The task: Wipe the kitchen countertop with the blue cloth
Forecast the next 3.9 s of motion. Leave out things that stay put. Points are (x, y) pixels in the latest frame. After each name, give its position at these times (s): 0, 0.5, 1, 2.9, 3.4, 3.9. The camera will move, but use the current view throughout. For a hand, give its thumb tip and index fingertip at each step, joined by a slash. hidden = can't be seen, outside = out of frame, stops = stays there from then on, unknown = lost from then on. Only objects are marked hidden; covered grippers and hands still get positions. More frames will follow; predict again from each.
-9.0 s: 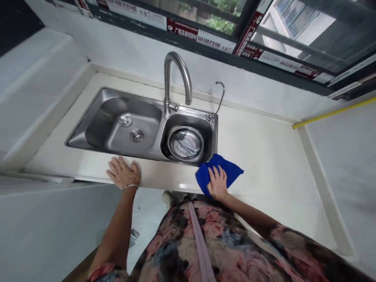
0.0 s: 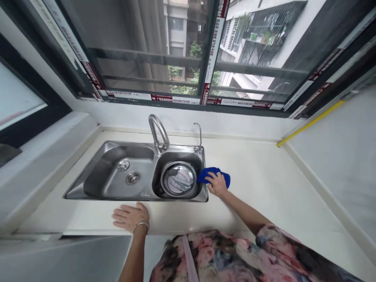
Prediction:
blue cloth: (214, 177) (216, 185) (218, 194) hidden (172, 217) (132, 217)
left hand: (136, 203)/(119, 207) (131, 218)/(122, 212) (112, 218)/(97, 222) (116, 218)/(100, 220) (117, 219)/(103, 219) (120, 220)/(118, 208)

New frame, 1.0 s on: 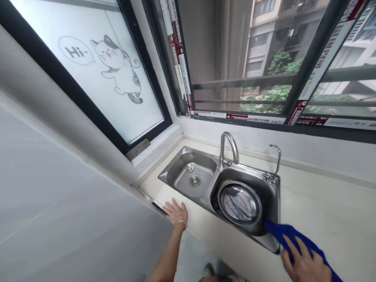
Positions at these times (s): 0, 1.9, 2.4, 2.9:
blue cloth: (301, 249) hidden (228, 235) (193, 211)
left hand: (180, 202)/(172, 199) (183, 204)/(174, 200) (183, 205)/(175, 200) (186, 207)/(186, 197)

